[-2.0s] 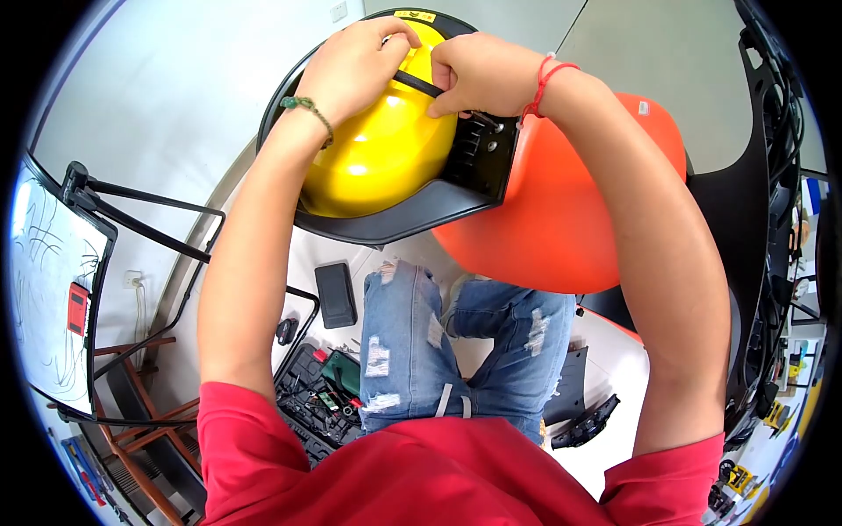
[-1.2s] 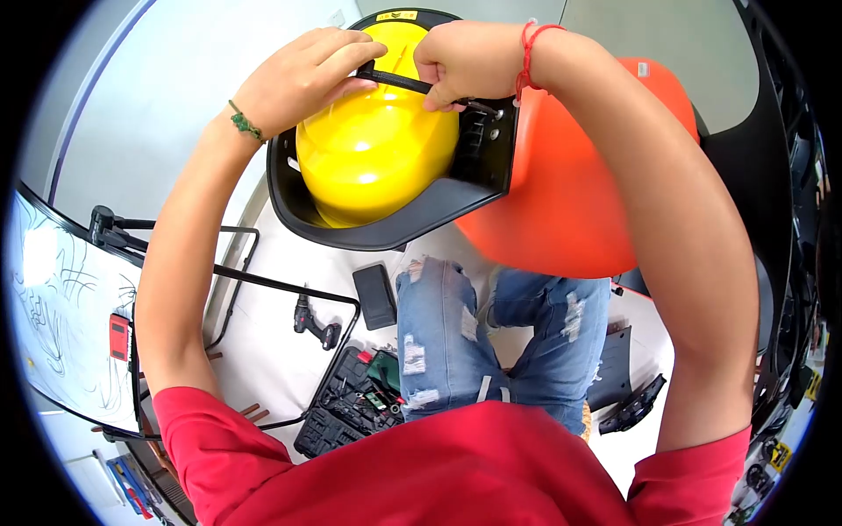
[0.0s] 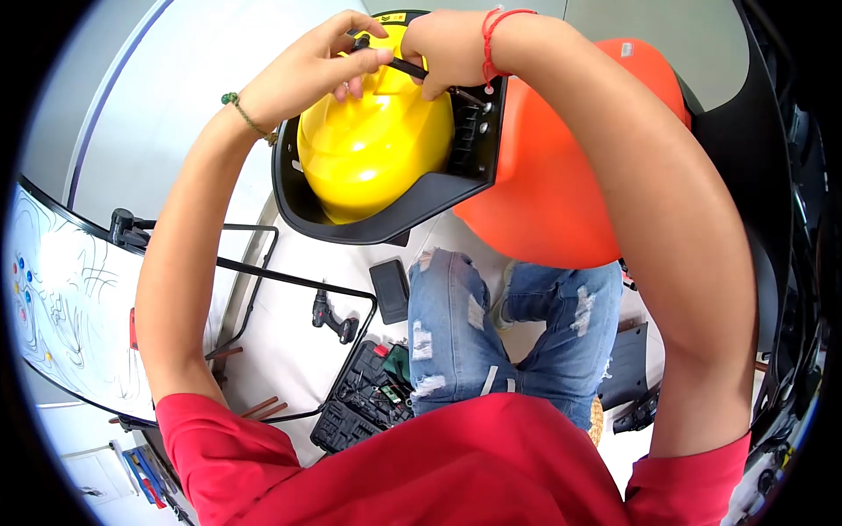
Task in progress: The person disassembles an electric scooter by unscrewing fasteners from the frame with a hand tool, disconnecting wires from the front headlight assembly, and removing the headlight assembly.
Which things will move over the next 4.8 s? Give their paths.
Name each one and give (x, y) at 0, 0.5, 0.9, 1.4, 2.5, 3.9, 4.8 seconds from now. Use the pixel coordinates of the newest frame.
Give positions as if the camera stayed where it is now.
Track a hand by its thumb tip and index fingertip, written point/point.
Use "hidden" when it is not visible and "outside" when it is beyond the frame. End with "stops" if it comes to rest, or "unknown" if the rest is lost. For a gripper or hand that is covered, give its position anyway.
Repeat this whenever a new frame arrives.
black L-shaped socket wrench: (417, 71) (412, 73) (401, 80) (403, 68) (401, 67) (401, 68) (410, 58)
left hand: (389, 44)/(386, 48) (378, 50)/(366, 63) (370, 47)/(340, 103) (370, 63)/(347, 83) (369, 56)/(361, 75) (380, 48)/(374, 53) (388, 48)/(398, 55)
right hand: (436, 98)/(446, 85) (434, 100)/(432, 82) (424, 109)/(420, 91) (420, 99)/(413, 79) (413, 86)/(414, 64) (413, 93)/(416, 68) (424, 81)/(424, 53)

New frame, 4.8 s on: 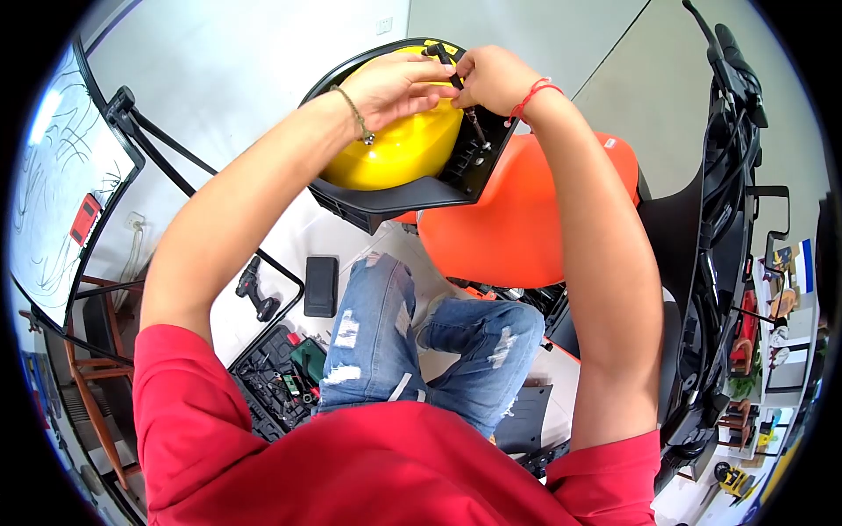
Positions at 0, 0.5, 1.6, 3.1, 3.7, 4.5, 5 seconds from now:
black L-shaped socket wrench: (458, 84) (460, 87) (454, 86) (453, 84) (452, 83) (483, 13) (480, 13)
left hand: (451, 70)/(452, 78) (458, 70)/(459, 70) (450, 71)/(454, 70) (457, 72)/(453, 75) (448, 67)/(451, 72) (482, 142)/(487, 137) (487, 130)/(476, 133)
right hand: (458, 106)/(466, 86) (460, 114)/(465, 96) (455, 110)/(456, 86) (446, 117)/(458, 98) (456, 110)/(453, 98) (482, 30)/(486, 26) (480, 32)/(489, 17)

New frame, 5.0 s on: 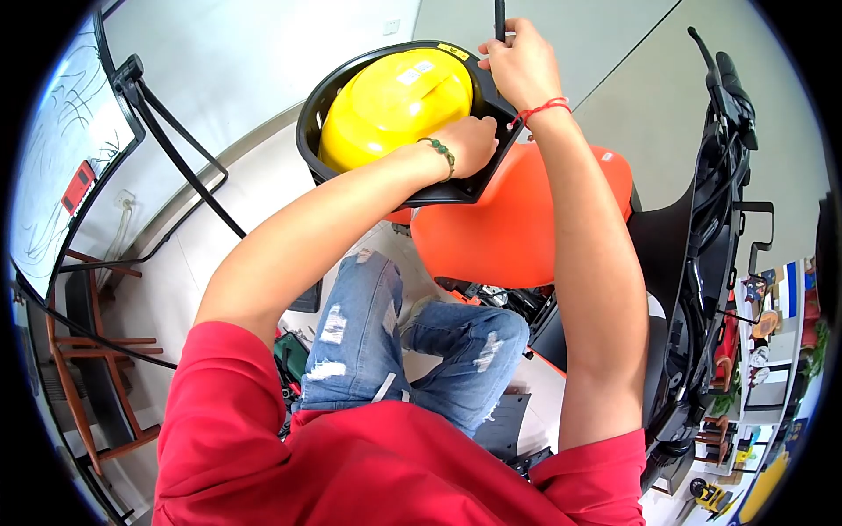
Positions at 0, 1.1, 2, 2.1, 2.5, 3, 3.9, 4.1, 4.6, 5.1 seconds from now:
black L-shaped socket wrench: (500, 24) hidden (453, 101) (450, 103) (449, 103) (449, 106) (444, 108) (452, 106) (450, 111) (448, 115)
left hand: (492, 136)/(481, 138) (487, 134)/(468, 142) (424, 62)/(429, 73) (430, 63)/(432, 68) (439, 68)/(436, 64) (436, 67)/(435, 65) (438, 64)/(432, 61) (442, 68)/(446, 59) (430, 74)/(437, 64) (436, 73)/(424, 76)

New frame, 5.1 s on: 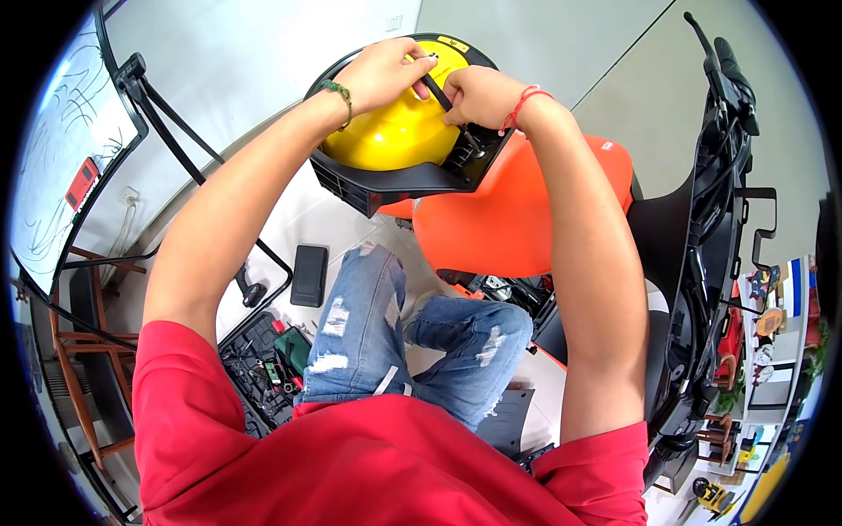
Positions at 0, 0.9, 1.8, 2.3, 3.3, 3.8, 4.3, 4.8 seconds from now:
left hand: (435, 63)/(423, 67) (443, 56)/(438, 79) (435, 76)/(428, 71) (439, 64)/(403, 91) (438, 70)/(431, 65) (416, 78)/(417, 63) (441, 68)/(420, 75) (444, 66)/(420, 80)
right hand: (450, 126)/(464, 112) (440, 117)/(460, 112) (440, 114)/(463, 107) (431, 128)/(456, 120) (439, 110)/(455, 105) (435, 109)/(445, 105) (445, 116)/(464, 112) (443, 115)/(469, 107)

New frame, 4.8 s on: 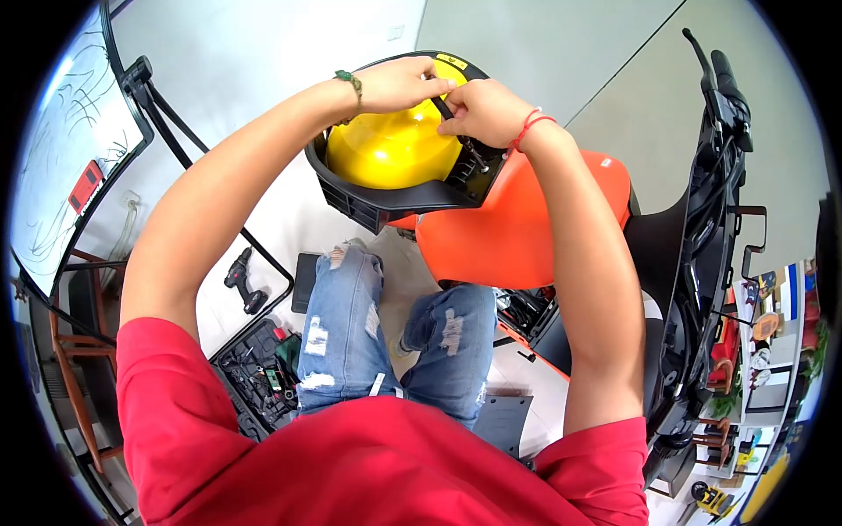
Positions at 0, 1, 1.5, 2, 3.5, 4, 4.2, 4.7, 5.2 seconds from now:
left hand: (448, 84)/(425, 97) (448, 99)/(443, 91) (451, 85)/(405, 110) (430, 98)/(442, 80) (431, 98)/(446, 80) (448, 85)/(415, 94) (448, 76)/(405, 100) (434, 98)/(452, 80) (462, 87)/(420, 93)
right hand: (447, 131)/(472, 124) (452, 123)/(458, 117) (440, 138)/(458, 134) (449, 135)/(459, 133) (448, 134)/(468, 131) (445, 131)/(468, 129) (448, 132)/(472, 129) (452, 125)/(471, 123) (446, 135)/(457, 134)

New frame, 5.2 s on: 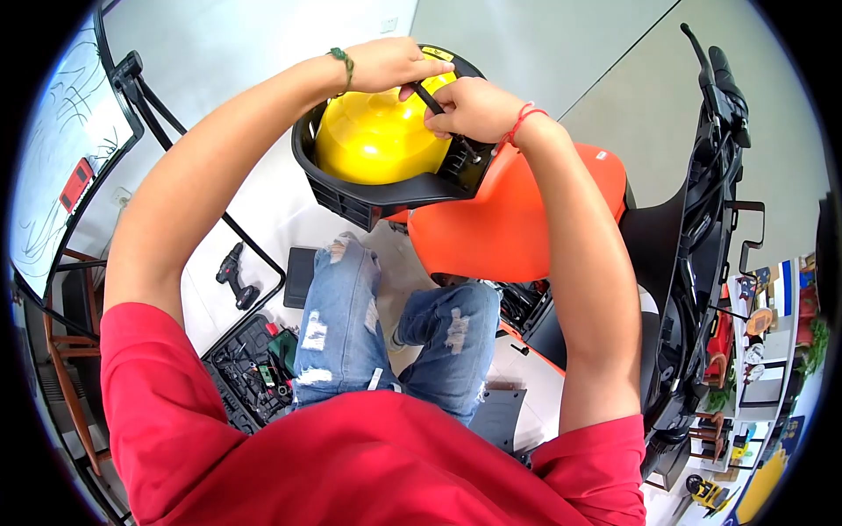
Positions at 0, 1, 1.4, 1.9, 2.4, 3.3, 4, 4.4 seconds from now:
black L-shaped socket wrench: (438, 110) (438, 102) (435, 108) (440, 110) (442, 104) (447, 103) (450, 99) (453, 88)
left hand: (449, 77)/(407, 84) (440, 80)/(407, 96) (453, 66)/(406, 98) (427, 90)/(433, 72) (449, 69)/(396, 101) (430, 55)/(398, 76) (314, 159)/(315, 162) (313, 152)/(322, 141)
right hand: (433, 126)/(445, 126) (438, 119)/(459, 118) (434, 120)/(450, 126) (443, 122)/(456, 125) (441, 119)/(462, 114) (440, 125)/(455, 115) (440, 104)/(451, 71) (439, 92)/(457, 59)

